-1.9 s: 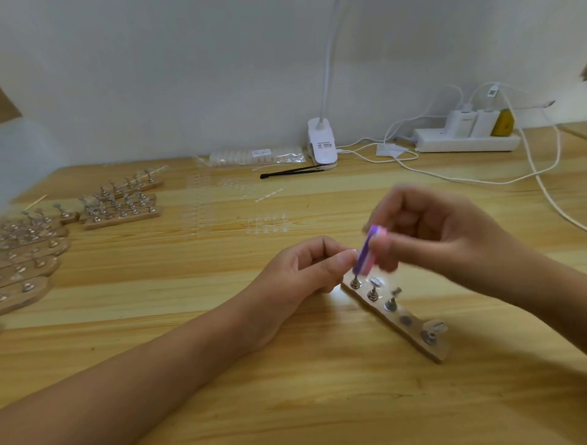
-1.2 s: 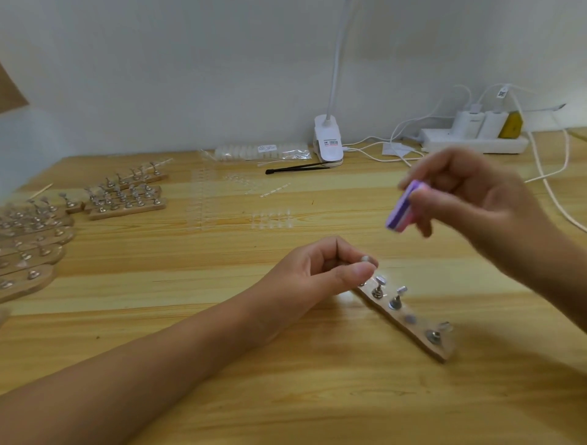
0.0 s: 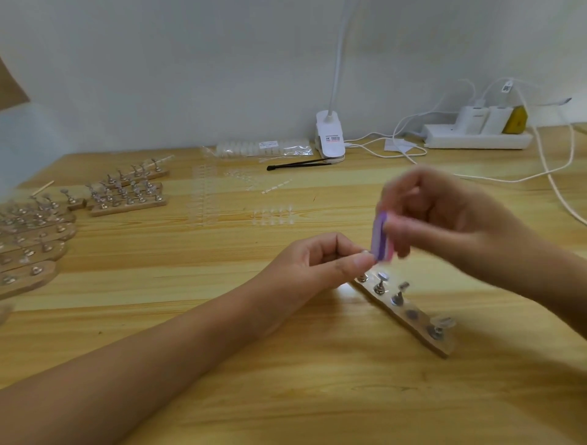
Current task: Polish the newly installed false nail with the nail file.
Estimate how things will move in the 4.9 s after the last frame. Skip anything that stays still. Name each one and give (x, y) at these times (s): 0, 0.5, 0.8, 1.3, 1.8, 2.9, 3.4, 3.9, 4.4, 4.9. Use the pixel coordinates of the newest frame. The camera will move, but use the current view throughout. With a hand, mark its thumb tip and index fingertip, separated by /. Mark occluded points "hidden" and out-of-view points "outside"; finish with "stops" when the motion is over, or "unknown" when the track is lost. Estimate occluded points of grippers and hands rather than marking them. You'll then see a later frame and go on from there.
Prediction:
pink and purple nail file: (382, 236) (404, 276) (400, 276) (399, 207) (404, 288) (430, 241) (438, 240) stops
metal stand with false nail: (366, 255) (371, 259) (370, 257) (374, 265) (374, 272) hidden hidden (373, 242) (421, 291) (416, 307)
left hand: (372, 263)/(377, 266) (380, 266)/(383, 266) (379, 265)/(383, 268) (385, 276)/(382, 273) (387, 286)/(378, 281) (381, 254)/(386, 280) (381, 260)/(373, 267) (368, 249)/(378, 248) (390, 275)/(388, 285) (403, 330)/(404, 325)
right hand: (388, 225)/(385, 215) (401, 253)/(389, 245) (392, 252)/(384, 245) (406, 197)/(392, 191) (389, 268)/(376, 266) (415, 230)/(416, 235) (377, 267)/(367, 247) (387, 243)/(381, 232) (432, 282)/(414, 274) (426, 303)/(416, 290)

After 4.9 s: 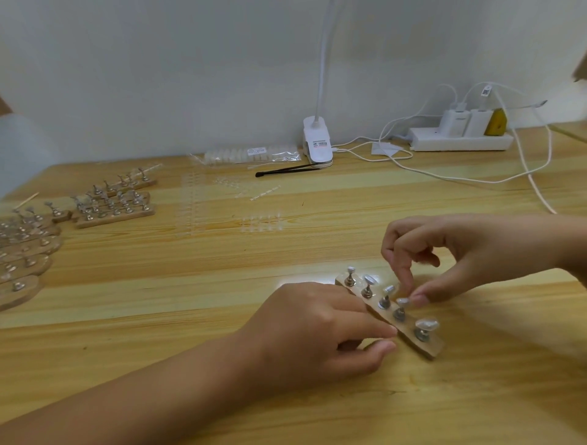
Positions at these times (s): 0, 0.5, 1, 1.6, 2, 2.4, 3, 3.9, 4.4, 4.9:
pink and purple nail file: (413, 245) (413, 245) (413, 245) (413, 245) (413, 245) (413, 245) (413, 245) (391, 231) (370, 225) (369, 238)
metal stand with false nail: (424, 330) (428, 330) (383, 254) (358, 246) (355, 254) (354, 249) (356, 238) (339, 237) (342, 245) (341, 245)
left hand: (388, 334)/(391, 328) (379, 320)/(386, 313) (354, 255)/(360, 279) (351, 254)/(349, 240) (355, 257)/(362, 257) (354, 250)/(368, 255) (346, 255)/(345, 248) (343, 248)/(350, 240) (345, 258)/(339, 255) (338, 242)/(348, 242)
right hand: (409, 306)/(401, 293) (431, 324)/(429, 317) (391, 257)/(396, 256) (365, 228)/(348, 239) (349, 237)/(334, 229) (354, 248)/(351, 236) (351, 247)/(353, 241) (381, 231)/(377, 223) (373, 218)/(372, 211) (372, 223)/(355, 223)

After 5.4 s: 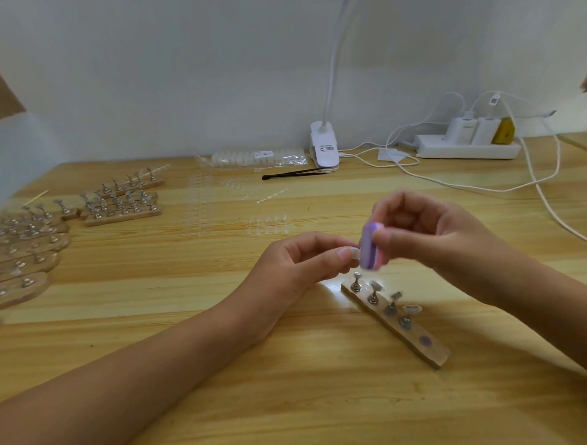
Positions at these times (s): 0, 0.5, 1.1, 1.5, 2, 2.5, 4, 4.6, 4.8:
pink and purple nail file: (371, 245) (370, 253) (378, 222) (370, 242) (368, 240) (370, 246) (370, 247) (369, 252) (383, 239)
metal stand with false nail: (354, 255) (352, 255) (347, 253) (347, 244) (352, 257) (361, 272) (345, 244) (351, 259) (355, 261)
left hand: (352, 250)/(361, 245) (349, 254)/(359, 249) (348, 253)/(354, 243) (344, 246)/(354, 238) (349, 257)/(358, 256) (363, 273)/(365, 266) (345, 243)/(354, 245) (360, 261)/(363, 262) (357, 265)/(362, 260)
right hand: (373, 235)/(370, 227) (377, 250)/(363, 237) (389, 222)/(379, 208) (379, 242)/(365, 224) (376, 238)/(363, 221) (373, 238)/(355, 222) (371, 237)/(355, 220) (363, 245)/(356, 233) (382, 230)/(368, 220)

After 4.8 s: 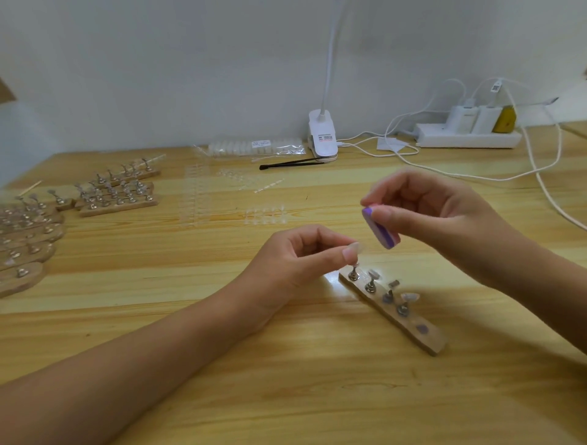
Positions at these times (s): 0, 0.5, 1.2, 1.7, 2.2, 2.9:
pink and purple nail file: (382, 227) (380, 239) (368, 239) (369, 242) (374, 233) (399, 239)
metal stand with false nail: (353, 250) (353, 248) (357, 253) (346, 240) (339, 232) (354, 239)
left hand: (355, 253)/(360, 249) (358, 251)/(358, 246) (358, 258)/(362, 250) (352, 244)/(357, 241) (345, 230)/(350, 234) (355, 241)/(354, 242)
right hand: (380, 218)/(366, 208) (366, 229)/(360, 221) (365, 231)/(351, 221) (365, 231)/(355, 222) (374, 224)/(363, 216) (355, 253)/(349, 229)

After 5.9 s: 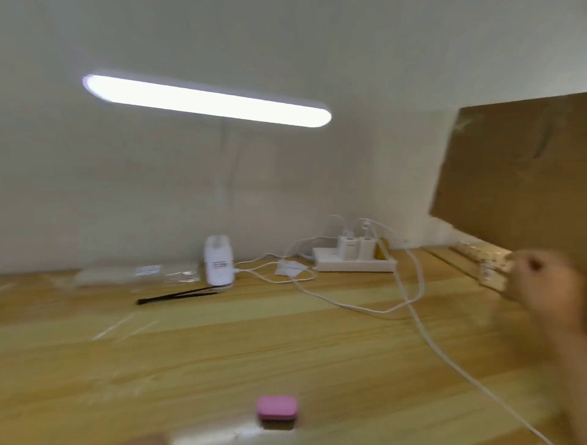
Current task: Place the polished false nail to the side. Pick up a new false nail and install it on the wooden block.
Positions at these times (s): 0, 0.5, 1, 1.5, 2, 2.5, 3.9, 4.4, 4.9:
short strip of clear false nails: (115, 385) (115, 385) (115, 385) (108, 383) (142, 287) (141, 359) (114, 399) (105, 387) (94, 401)

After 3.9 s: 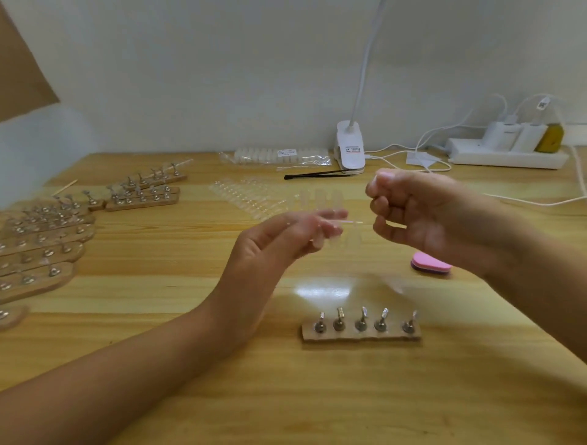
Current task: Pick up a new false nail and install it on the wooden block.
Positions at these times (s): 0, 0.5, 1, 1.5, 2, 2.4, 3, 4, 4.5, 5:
short strip of clear false nails: (328, 221) (319, 214) (321, 218) (309, 211) (312, 211) (314, 212) (348, 244) (354, 249) (351, 246) (347, 242)
single clear false nail: hidden hidden (374, 221) (422, 309) (415, 316) stops
left hand: (316, 222)/(335, 234) (315, 214)/(323, 231) (324, 216)/(335, 230) (306, 215)/(317, 221) (307, 214)/(318, 224) (310, 216)/(320, 224) (340, 238)/(352, 264) (336, 240)/(361, 264) (336, 240)/(340, 270) (335, 239)/(350, 259)
right hand: (377, 182)/(379, 187) (350, 220)/(350, 214) (378, 231)/(374, 214) (416, 323)/(424, 304) (412, 326)/(414, 308) (410, 329)/(411, 305) (364, 227)/(354, 217) (363, 238)/(360, 238) (366, 261)/(354, 248) (364, 258)/(361, 255)

